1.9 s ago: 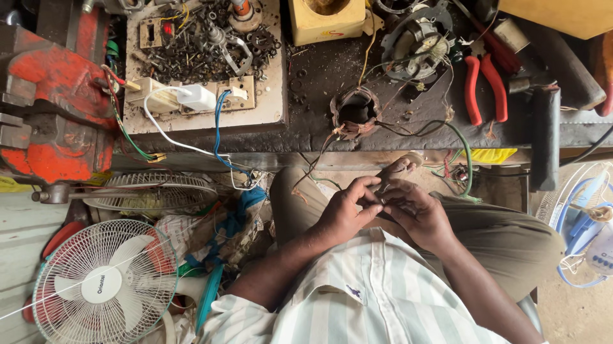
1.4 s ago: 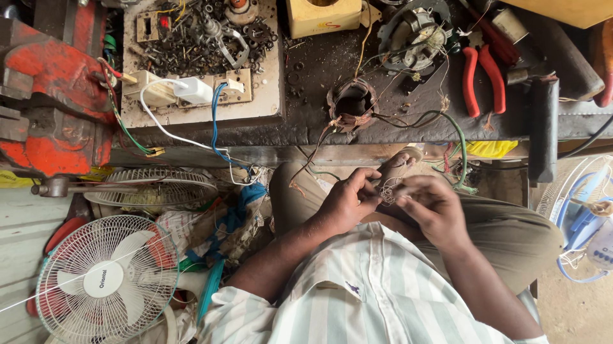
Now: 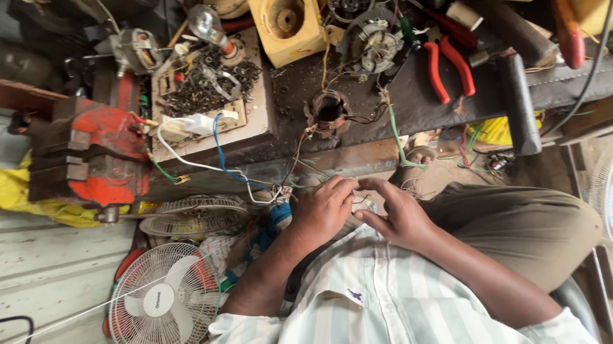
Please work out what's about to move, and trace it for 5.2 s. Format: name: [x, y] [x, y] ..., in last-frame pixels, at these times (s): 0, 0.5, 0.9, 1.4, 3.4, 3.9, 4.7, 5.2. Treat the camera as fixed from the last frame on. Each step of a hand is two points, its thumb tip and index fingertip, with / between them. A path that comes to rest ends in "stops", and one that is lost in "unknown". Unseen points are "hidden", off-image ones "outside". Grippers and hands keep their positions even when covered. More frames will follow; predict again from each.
thin beige string: [360, 199] [384, 202] [394, 203] [393, 193] [313, 212] [218, 283] [395, 228] [394, 207]
left hand: [345, 201]/[351, 187] [379, 202]/[382, 192] [379, 203]/[380, 195] [375, 196]/[375, 185] [255, 202]/[255, 203] [102, 256]/[86, 248] [351, 234]/[359, 216] [394, 217]/[385, 207]
right hand: [357, 216]/[362, 185] [396, 210]/[392, 200] [410, 203]/[399, 194] [414, 201]/[400, 190] unknown

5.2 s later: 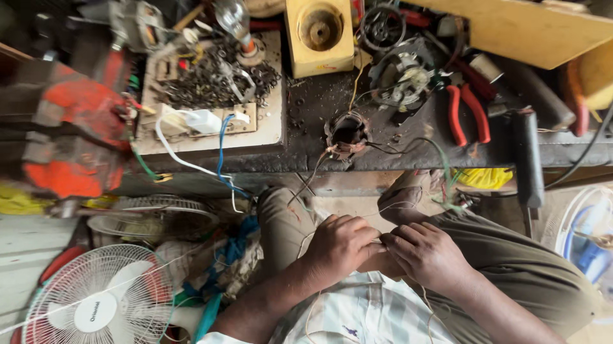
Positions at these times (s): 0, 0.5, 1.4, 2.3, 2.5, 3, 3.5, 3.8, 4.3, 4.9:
thin beige string: [378, 240] [359, 230] [332, 241] [322, 248] [362, 244] [426, 260] [396, 276] [392, 230] [399, 242] [415, 221]
left hand: [379, 251]/[371, 240] [355, 237]/[350, 234] [330, 254]/[327, 251] [326, 260]/[325, 256] [336, 255]/[338, 249] [410, 265]/[412, 260] [375, 273]/[373, 271] [376, 226]/[373, 226] [396, 244]/[390, 242] [353, 203]/[350, 200]
right hand: [395, 258]/[389, 241] [365, 246]/[365, 234] [402, 163]/[408, 157] [351, 192]/[336, 174] [392, 255]/[390, 245] [432, 275]/[435, 258] [418, 305]/[401, 283] [433, 234]/[432, 225] [403, 250]/[405, 234] [484, 239]/[487, 235]

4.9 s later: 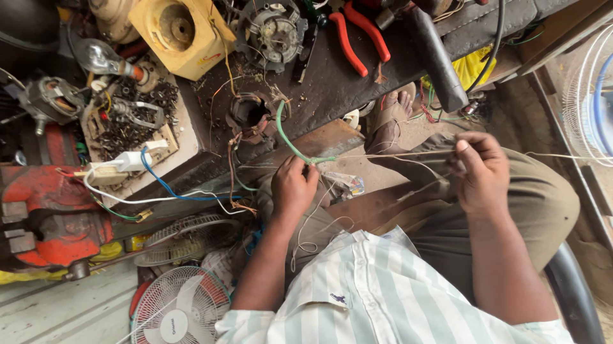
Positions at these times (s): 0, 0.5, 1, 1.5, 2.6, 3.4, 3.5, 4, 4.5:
thin beige string: [378, 158] [358, 161] [369, 187] [372, 186] [379, 181] [376, 183] stops
left hand: [312, 166]/[308, 163] [302, 162]/[300, 160] [361, 189]/[361, 185] [363, 186]/[366, 187] [377, 185]/[375, 179] [371, 185]/[369, 182] stops
right hand: [457, 146]/[460, 141] [418, 163]/[428, 155] [373, 193]/[374, 181] [380, 188]/[381, 181] [389, 181]/[382, 183] [382, 187]/[381, 181] [382, 187]/[381, 183] [382, 190]/[380, 183] [383, 192]/[380, 183]

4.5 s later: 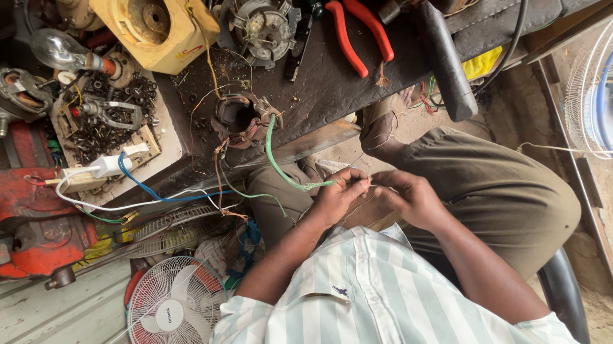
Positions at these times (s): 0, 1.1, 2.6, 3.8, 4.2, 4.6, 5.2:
thin beige string: [370, 182] [372, 201] [317, 191] [316, 191] [318, 194] [322, 194] [326, 199]
left hand: [368, 181]/[369, 179] [365, 210]/[366, 206] [274, 226]/[277, 220] [295, 198]/[301, 198] [264, 195]/[271, 191] [312, 199]/[314, 192] [316, 205]/[317, 188]
right hand: [379, 190]/[376, 180] [382, 200]/[378, 195] [430, 143]/[437, 117] [324, 203]/[324, 195] [367, 204]/[366, 197] [353, 215]/[352, 170] [335, 206]/[332, 194]

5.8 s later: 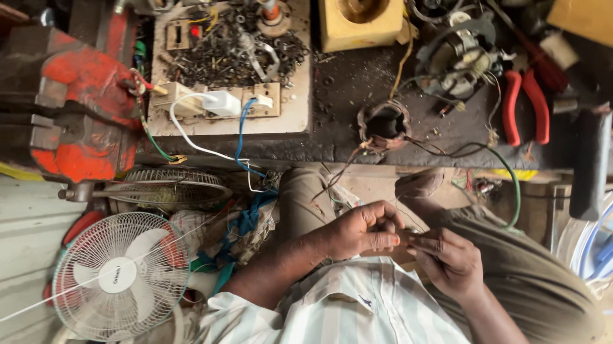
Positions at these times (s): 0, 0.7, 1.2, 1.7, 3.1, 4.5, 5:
thin beige string: [402, 232] [401, 237] [372, 229] [376, 223] [373, 219] [404, 212] [406, 206]
round motor stator with lead wires: [384, 125] [384, 125] [384, 125] [396, 118] [385, 129] [398, 131] [398, 131]
left hand: [394, 241]/[400, 229] [396, 251]/[396, 237] [370, 191]/[365, 171] [432, 155]/[428, 136] [364, 131]/[368, 126] [383, 220]/[395, 211] [393, 205]/[392, 199]
right hand: [413, 249]/[412, 240] [407, 246]/[409, 242] [400, 243]/[403, 235] [404, 244]/[407, 235] [414, 216]/[417, 213] [419, 219]/[418, 221] [420, 213]/[425, 207]

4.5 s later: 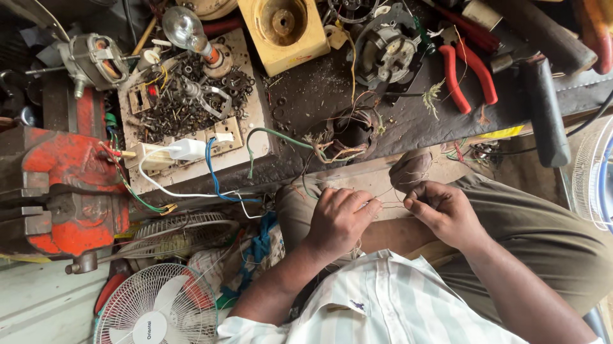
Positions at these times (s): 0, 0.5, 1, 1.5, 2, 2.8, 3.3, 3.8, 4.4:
thin beige string: [391, 201] [391, 194] [395, 193] [383, 196] [378, 181] [369, 192] [375, 206] [343, 221] [372, 203]
left hand: [370, 214]/[379, 202] [377, 197]/[375, 192] [391, 197]/[384, 197] [366, 170]/[363, 149] [351, 155]/[348, 140] [336, 181]/[333, 169] [314, 152]/[317, 143] [332, 148]/[334, 135] [358, 156]/[348, 145]
right hand: [410, 204]/[410, 206] [407, 198]/[409, 191] [407, 194]/[409, 189] [421, 173]/[424, 171] [408, 136]/[406, 128] [433, 156]/[432, 153] [424, 208]/[422, 204] [354, 184]/[354, 173] [400, 160]/[404, 151]

